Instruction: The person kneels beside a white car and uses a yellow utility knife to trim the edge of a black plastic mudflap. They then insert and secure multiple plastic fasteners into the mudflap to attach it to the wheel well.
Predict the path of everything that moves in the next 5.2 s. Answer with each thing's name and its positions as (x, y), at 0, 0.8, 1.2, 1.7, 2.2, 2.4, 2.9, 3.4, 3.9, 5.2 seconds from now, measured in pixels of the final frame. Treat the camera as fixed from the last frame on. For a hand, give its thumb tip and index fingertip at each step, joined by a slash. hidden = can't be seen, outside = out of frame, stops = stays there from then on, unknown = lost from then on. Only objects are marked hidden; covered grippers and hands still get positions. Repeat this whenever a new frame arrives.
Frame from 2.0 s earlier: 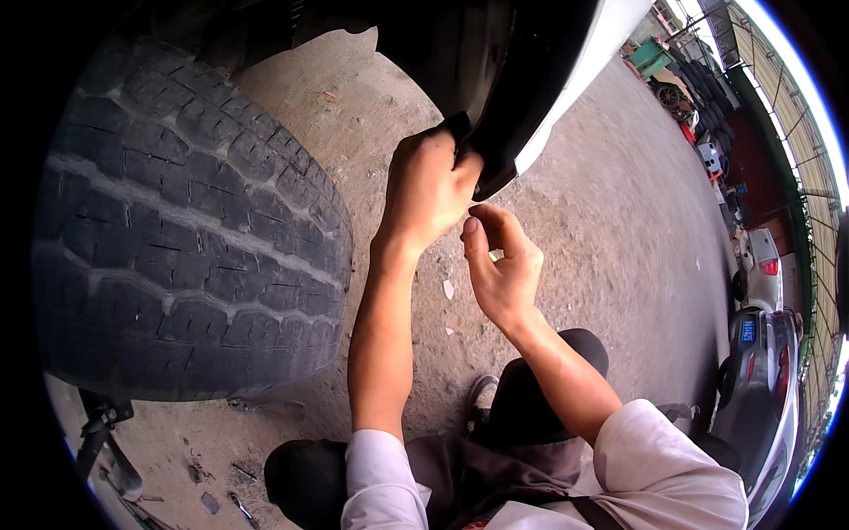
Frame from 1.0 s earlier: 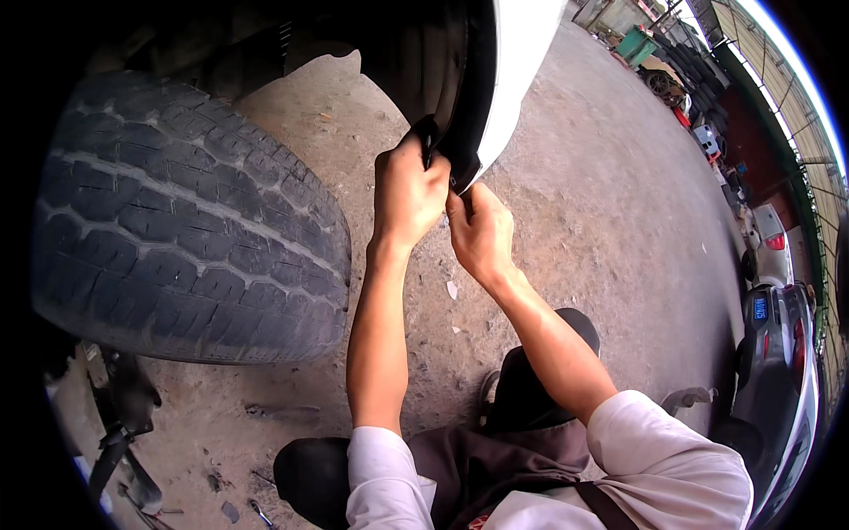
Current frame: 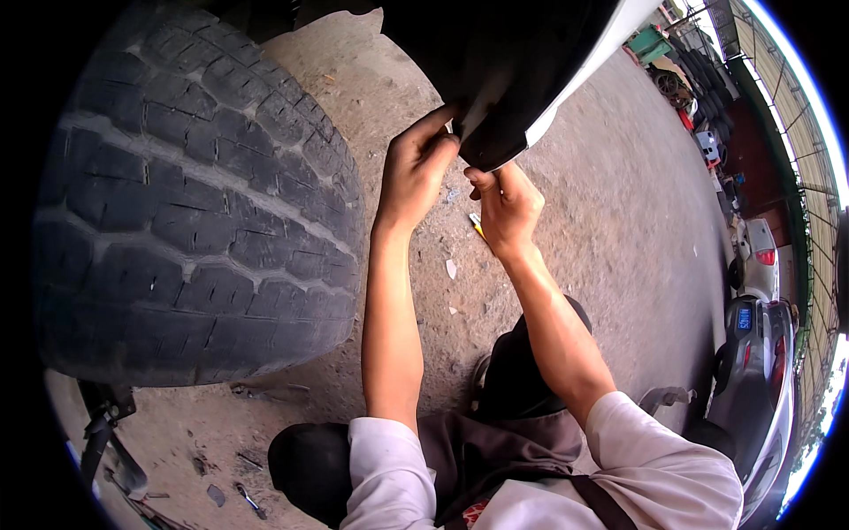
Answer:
small fastener: hidden hidden hidden hidden hidden hidden hidden (438, 199) (425, 201) (459, 188)
left hand: (457, 141)/(466, 104) (476, 131)/(479, 122) (426, 153)/(441, 129) (417, 158)/(430, 160) (418, 230)/(415, 239) (414, 231)/(419, 236) (436, 203)/(443, 205) (429, 193)/(430, 193) (404, 189)/(426, 202) (451, 185)/(458, 180)
right hand: (469, 167)/(481, 172) (476, 162)/(477, 166) (466, 164)/(474, 164) (467, 165)/(476, 162) (462, 172)/(476, 177) (460, 173)/(478, 179) (467, 182)/(477, 185) (443, 197)/(441, 204) (437, 200)/(435, 203) (468, 186)/(468, 201)

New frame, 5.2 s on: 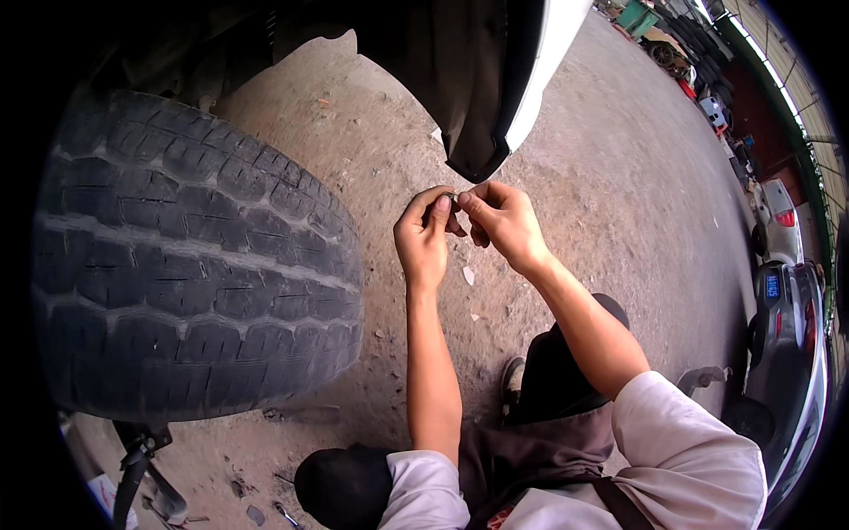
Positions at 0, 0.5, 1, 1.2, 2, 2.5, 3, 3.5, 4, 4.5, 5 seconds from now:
small fastener: (455, 199) (462, 163) hidden hidden hidden hidden hidden hidden hidden hidden hidden
left hand: (447, 197)/(454, 191) (459, 163)/(454, 154) (457, 159)/(450, 156) (458, 162)/(449, 161) (461, 164)/(456, 168) (456, 157)/(453, 167) (461, 166)/(459, 174) (457, 168)/(455, 167) (458, 159)/(456, 167) (460, 162)/(457, 167) (456, 167)/(451, 164)
right hand: (463, 196)/(467, 210) (479, 181)/(481, 193) (477, 177)/(474, 182) (475, 177)/(472, 184) (477, 177)/(470, 187) stops

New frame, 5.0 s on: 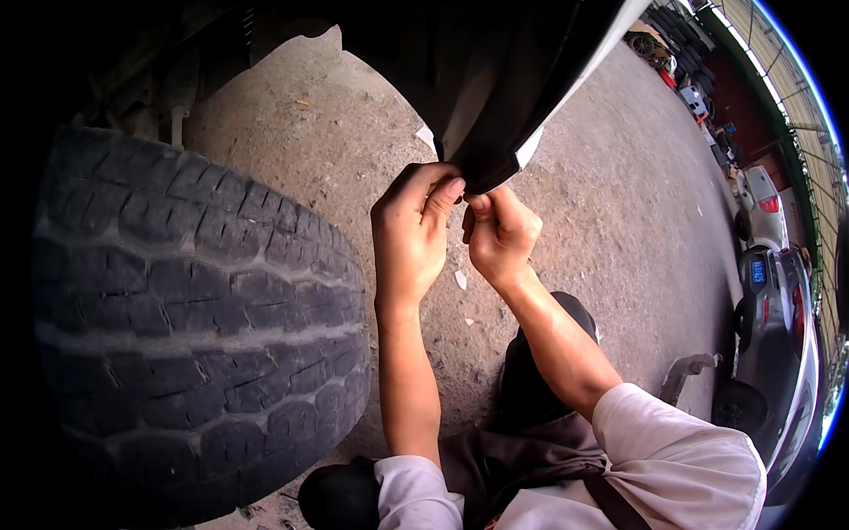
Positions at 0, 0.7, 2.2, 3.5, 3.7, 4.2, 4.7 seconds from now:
left hand: (459, 179)/(452, 174) (466, 176)/(460, 178) (462, 166)/(454, 186) (468, 170)/(459, 176) (469, 172)/(462, 178) (445, 164)/(450, 195) (439, 182)/(447, 210)
right hand: (474, 192)/(471, 204) (473, 194)/(472, 206) (473, 192)/(474, 206) (478, 189)/(476, 201) (479, 188)/(477, 201) (474, 193)/(476, 204) (453, 242)/(458, 252)

